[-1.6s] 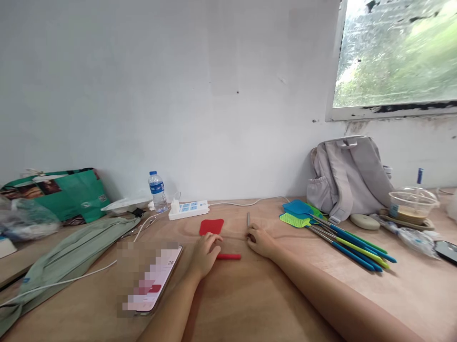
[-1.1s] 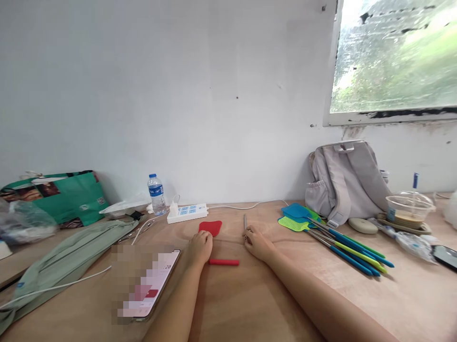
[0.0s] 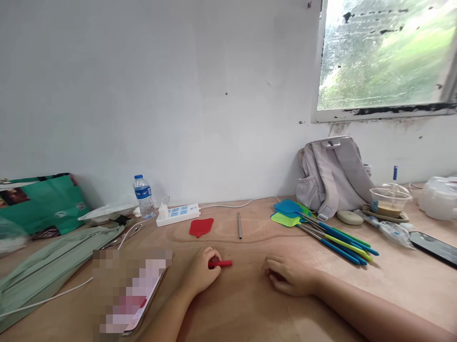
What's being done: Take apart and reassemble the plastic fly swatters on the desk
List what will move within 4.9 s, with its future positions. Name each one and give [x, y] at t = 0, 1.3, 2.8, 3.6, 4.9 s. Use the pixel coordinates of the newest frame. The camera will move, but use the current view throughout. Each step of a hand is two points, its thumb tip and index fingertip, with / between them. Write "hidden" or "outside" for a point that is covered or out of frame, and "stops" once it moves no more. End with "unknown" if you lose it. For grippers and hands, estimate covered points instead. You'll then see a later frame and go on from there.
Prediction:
blue swatter head: [288, 207] [288, 207] [288, 207] [288, 207] [181, 265]
blue handle grip: hidden hidden hidden [357, 244] [257, 265]
telescopic metal rod: hidden hidden hidden [316, 221] [234, 263]
left hand: [213, 268]/[220, 266] [212, 265]/[219, 262] [212, 268]/[219, 263] [212, 267]/[219, 262] [221, 254]/[231, 267]
right hand: [275, 278]/[266, 280] [240, 237]/[233, 236] [293, 239]/[286, 237] [325, 225]/[325, 224] [256, 271]/[245, 262]

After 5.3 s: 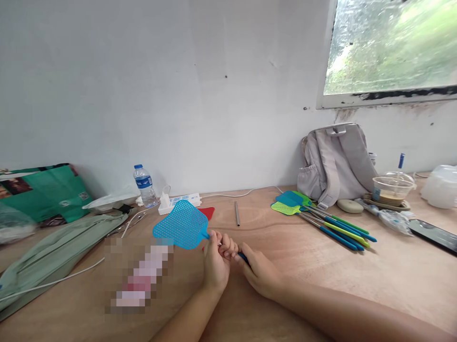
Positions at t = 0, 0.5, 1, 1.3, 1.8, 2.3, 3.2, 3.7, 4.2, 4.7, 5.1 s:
blue swatter head: [182, 224] [181, 224] [132, 224] [148, 222] [145, 230] [150, 224] [159, 219] [167, 215] [167, 216] [171, 211] [177, 209]
blue handle grip: [246, 259] [253, 275] [258, 267] [253, 259] [225, 265] [215, 258] [216, 255] [215, 259] [217, 253] stops
telescopic metal rod: [224, 246] [223, 250] [186, 236] [189, 238] [187, 235] [188, 239] [190, 243] [195, 244] [195, 245] [194, 253] [193, 256]
left hand: [215, 229]/[219, 249] [215, 227]/[216, 249] [158, 220]/[159, 234] [170, 227]/[168, 229] [171, 230]/[167, 227] [173, 230]/[169, 225] [174, 228]/[177, 225] [181, 227]/[184, 223] [182, 227]/[184, 224] [182, 226]/[184, 226] [186, 225]/[184, 229]
right hand: [237, 259]/[237, 263] [232, 264]/[235, 274] [249, 243]/[248, 253] [251, 242]/[250, 247] [238, 265]/[238, 259] [228, 261]/[227, 259] [228, 257]/[229, 255] [229, 264]/[224, 260] [230, 256]/[225, 255] [231, 260]/[227, 252] [232, 258]/[228, 252]

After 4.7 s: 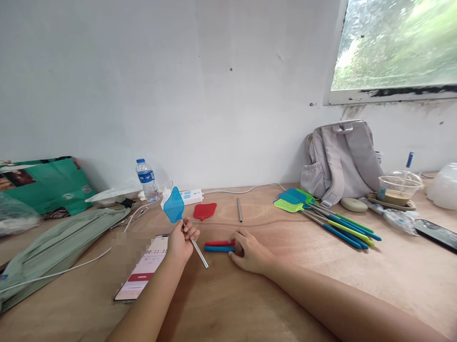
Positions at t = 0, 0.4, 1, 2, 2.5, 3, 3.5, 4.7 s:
blue swatter head: [174, 205] [180, 204] [227, 174] [220, 173] [240, 175] [127, 162] [180, 193] [197, 211]
telescopic metal rod: [196, 247] [196, 250] [246, 228] [265, 187] [278, 189] [283, 179] [288, 193] [272, 207]
left hand: [185, 220]/[187, 220] [188, 219]/[187, 224] [231, 189]/[233, 198] [211, 175]/[203, 157] [244, 180]/[234, 178] [140, 156]/[123, 156] [181, 195]/[175, 190] [191, 203]/[180, 202]
right hand: [234, 254]/[230, 246] [235, 253]/[231, 247] [241, 227]/[250, 225] [269, 193]/[265, 192] [266, 193]/[266, 193] [282, 182]/[287, 191] [283, 165]/[291, 178] [270, 191]/[269, 202]

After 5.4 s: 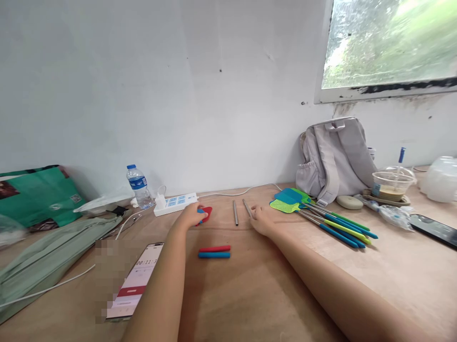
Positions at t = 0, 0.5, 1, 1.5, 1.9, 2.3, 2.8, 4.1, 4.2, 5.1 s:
blue swatter head: [199, 216] [190, 218] stops
telescopic metal rod: [248, 211] [233, 213] [231, 210] [234, 210] [236, 210] stops
blue swatter head: [288, 197] [288, 197] [288, 197] [288, 197] [288, 197] [288, 197] [288, 197] [288, 197] [290, 193] [235, 182]
blue handle grip: hidden hidden hidden hidden hidden hidden hidden [352, 227] [354, 227] [269, 247]
telescopic metal rod: hidden hidden hidden hidden hidden hidden hidden [311, 207] [312, 206] [256, 217]
left hand: [208, 216]/[205, 207] [221, 266]/[224, 249] [217, 266]/[222, 249] [217, 264]/[221, 248] [218, 264]/[222, 248] [217, 263]/[222, 247] [218, 263]/[223, 247] [220, 210]/[215, 214] [226, 201]/[222, 205] [249, 194]/[255, 213]
right hand: [252, 219]/[249, 209] [244, 227]/[233, 219] [235, 226]/[227, 222] [234, 224]/[231, 225] [235, 225]/[232, 224] [235, 224]/[230, 224] [237, 226]/[232, 222] [320, 212]/[321, 215] [321, 209]/[325, 211] [266, 234]/[267, 246]

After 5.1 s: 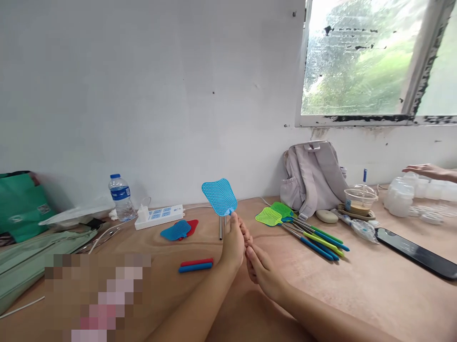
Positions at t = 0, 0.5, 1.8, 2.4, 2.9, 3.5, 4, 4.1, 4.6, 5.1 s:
blue swatter head: [220, 197] [200, 186] [94, 171] [96, 168] [114, 167] [151, 171] [209, 195] [211, 198] [218, 198] [205, 194]
blue handle grip: [251, 261] [260, 284] [203, 283] [188, 279] [191, 273] [192, 273] [203, 269] stops
telescopic metal rod: [241, 231] [232, 236] [159, 210] [160, 210] [167, 212] [187, 219] [227, 243] [231, 247] [232, 254] [227, 237]
left hand: [234, 208]/[239, 227] [209, 191]/[216, 209] [123, 181]/[126, 193] [127, 179]/[131, 192] [141, 179]/[145, 193] [172, 184]/[175, 194] [221, 209]/[224, 211] [223, 210]/[226, 215] [226, 208]/[227, 219] [215, 204]/[221, 209]
right hand: [249, 248]/[250, 261] [244, 249]/[250, 270] [222, 281]/[224, 274] [206, 280]/[205, 277] [209, 275]/[208, 272] [210, 271]/[213, 271] [229, 241]/[232, 246] [227, 241]/[232, 246] [223, 245]/[229, 256] [225, 242]/[231, 254]

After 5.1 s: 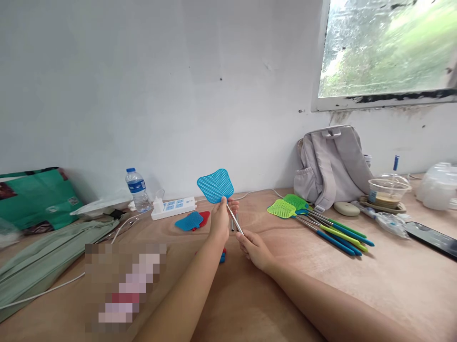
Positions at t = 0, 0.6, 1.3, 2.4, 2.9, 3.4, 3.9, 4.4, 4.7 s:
blue swatter head: [216, 185] [211, 183] [199, 178] [190, 178] [197, 175] [199, 173] [221, 181] [222, 169] [236, 177]
telescopic metal rod: [239, 228] [236, 225] [232, 224] [231, 231] [230, 233] [222, 240] [228, 240] [230, 240] [235, 241]
left hand: [225, 196]/[232, 200] [222, 193]/[228, 198] [210, 187]/[218, 191] [200, 184]/[208, 193] [200, 182]/[206, 189] [199, 181]/[202, 192] [217, 188]/[215, 201] [217, 184]/[218, 196] [230, 191]/[229, 203]
right hand: [237, 233]/[243, 245] [237, 231]/[243, 244] [238, 232]/[242, 245] [236, 239]/[241, 253] [236, 240]/[243, 254] [234, 247]/[247, 258] [237, 252]/[252, 258] [237, 258]/[255, 260] [239, 250]/[255, 258]

